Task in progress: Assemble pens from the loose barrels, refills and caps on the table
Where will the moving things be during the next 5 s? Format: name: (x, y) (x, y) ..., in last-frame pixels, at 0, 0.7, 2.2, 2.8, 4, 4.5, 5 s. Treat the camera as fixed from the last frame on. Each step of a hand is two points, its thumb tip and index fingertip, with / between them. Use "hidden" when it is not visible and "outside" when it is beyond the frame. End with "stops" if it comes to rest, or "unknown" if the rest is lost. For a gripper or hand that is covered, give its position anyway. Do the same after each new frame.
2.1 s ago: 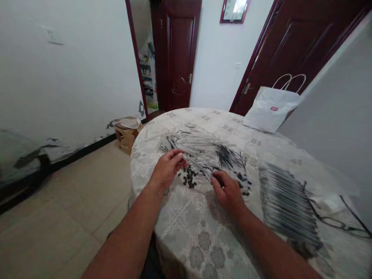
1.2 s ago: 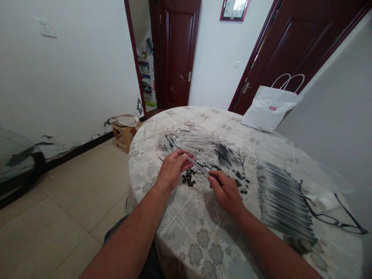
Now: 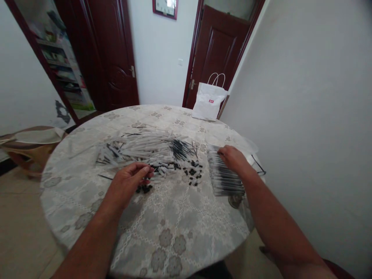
translucent grey pen barrel: hidden hidden hidden hidden (122, 177) (106, 171) (111, 167)
thin black ink refill: hidden hidden (168, 158) (164, 163) (162, 167) (152, 174) (150, 174)
left hand: (151, 168)/(150, 169) (143, 165)/(141, 167) (81, 182)/(79, 176) (127, 174)/(127, 164) (107, 186)/(125, 175) (104, 165)/(92, 164) (114, 163)/(110, 165)
right hand: (220, 156)/(218, 155) (220, 153)/(218, 153) (176, 166)/(177, 166) (172, 170)/(173, 170) (170, 173)/(172, 173) (163, 181)/(164, 182) (163, 179)/(164, 180)

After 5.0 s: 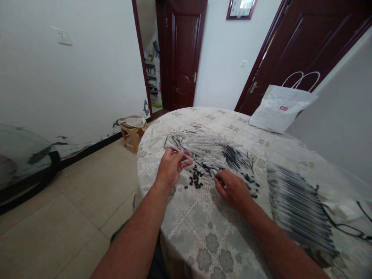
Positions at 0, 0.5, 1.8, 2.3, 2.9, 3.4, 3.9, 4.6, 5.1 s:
translucent grey pen barrel: (181, 153) (183, 155) (182, 158) (195, 163) (179, 154) (182, 156) (187, 158) (200, 163) (200, 163)
small pen tip: hidden hidden hidden hidden hidden hidden (212, 180) (215, 170) (216, 170)
left hand: (185, 151)/(180, 152) (191, 154)/(185, 154) (185, 151)/(185, 155) (200, 160)/(197, 160) (186, 152)/(183, 154) (189, 152)/(187, 154) (196, 156)/(192, 157) (207, 164)/(202, 162) (210, 165)/(204, 164)
right hand: (216, 179)/(216, 181) (216, 179)/(216, 181) (204, 187)/(202, 186) (216, 174)/(215, 170) (188, 227)/(190, 229) (216, 181)/(215, 182) (212, 183)/(210, 182) (216, 173)/(218, 172) (217, 174)/(218, 172)

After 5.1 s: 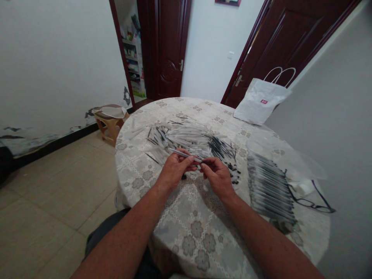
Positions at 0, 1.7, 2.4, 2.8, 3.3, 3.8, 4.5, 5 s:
translucent grey pen barrel: (185, 155) (188, 159) (187, 159) (191, 155) (202, 149) (201, 150) (188, 156) (190, 157)
left hand: (195, 156)/(189, 156) (198, 160)/(193, 160) (198, 162)/(193, 163) (180, 156)/(178, 158) (192, 174)/(194, 174) (193, 174)/(194, 175) (175, 145)/(172, 144) (175, 146)/(173, 143)
right hand: (202, 165)/(203, 163) (205, 166)/(204, 168) (204, 166)/(202, 177) (204, 166)/(203, 167) (210, 161)/(210, 160) (211, 161)/(210, 160) (202, 169)/(201, 167) (204, 167)/(203, 166)

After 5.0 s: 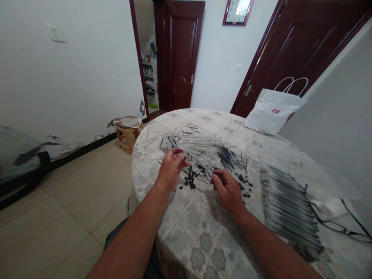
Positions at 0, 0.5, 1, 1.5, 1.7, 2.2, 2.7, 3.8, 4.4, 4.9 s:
translucent grey pen barrel: (199, 166) (198, 166) (196, 167) (197, 166) (197, 165) (209, 172) (283, 176) hidden hidden hidden
left hand: (185, 155)/(183, 151) (185, 155)/(187, 152) (187, 155)/(188, 152) (189, 154)/(190, 156) (190, 154)/(190, 154) (208, 168)/(206, 164) (199, 162)/(197, 160) (180, 154)/(179, 154) (169, 156)/(169, 156) (180, 168)/(183, 162)
right hand: (214, 176)/(212, 176) (212, 178)/(210, 177) (208, 182)/(205, 176) (209, 178)/(208, 179) (209, 175)/(210, 179) (214, 179)/(213, 179) (287, 182)/(283, 180) (231, 169)/(233, 169) (238, 168)/(239, 171) (236, 165)/(234, 163)

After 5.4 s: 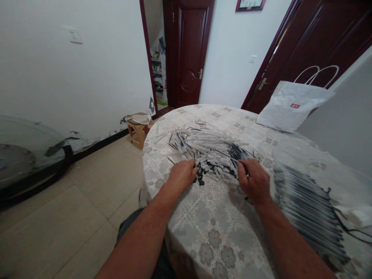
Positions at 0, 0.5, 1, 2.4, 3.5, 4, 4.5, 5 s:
translucent grey pen barrel: hidden (187, 154) (181, 152) (193, 155) (187, 152) (187, 153) (192, 157) (200, 160)
thin black ink refill: (229, 157) (227, 159) (220, 162) (217, 163) hidden hidden hidden hidden
small pen tip: hidden hidden hidden hidden hidden hidden (208, 171) (215, 166)
left hand: (197, 169)/(194, 169) (191, 171)/(192, 166) (183, 150)/(180, 150) (196, 153)/(192, 153) (192, 151)/(190, 152) (193, 152)/(191, 152) (198, 155)/(194, 155) (207, 159)/(202, 159)
right hand: (240, 165)/(237, 164) (238, 166)/(236, 164) (233, 167)/(230, 168) (229, 170)/(226, 168) (214, 180)/(213, 178) (204, 183)/(205, 183) (212, 175)/(208, 172) (217, 168)/(218, 166)

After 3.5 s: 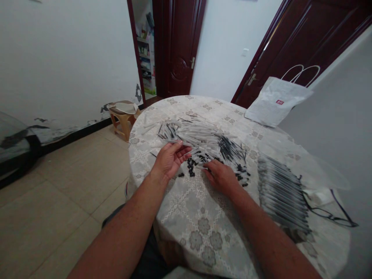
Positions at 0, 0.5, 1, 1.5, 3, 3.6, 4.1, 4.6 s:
translucent grey pen barrel: (178, 144) (178, 145) (183, 149) (192, 152) (193, 153) (193, 153) (193, 154) (199, 153)
small pen tip: hidden hidden (199, 163) (206, 158) (209, 160) (210, 159) (207, 162) hidden
left hand: (183, 143)/(182, 143) (185, 143)/(182, 144) (189, 146)/(185, 147) (199, 151)/(193, 151) (203, 155)/(197, 155) (202, 155)/(197, 155) (203, 156)/(197, 156) (186, 145)/(184, 147)
right hand: (204, 172)/(203, 169) (195, 174)/(195, 175) (202, 167)/(199, 164) (208, 160)/(208, 158) (211, 161)/(208, 168) (212, 162)/(209, 166) (210, 163)/(209, 166) (216, 160)/(211, 171)

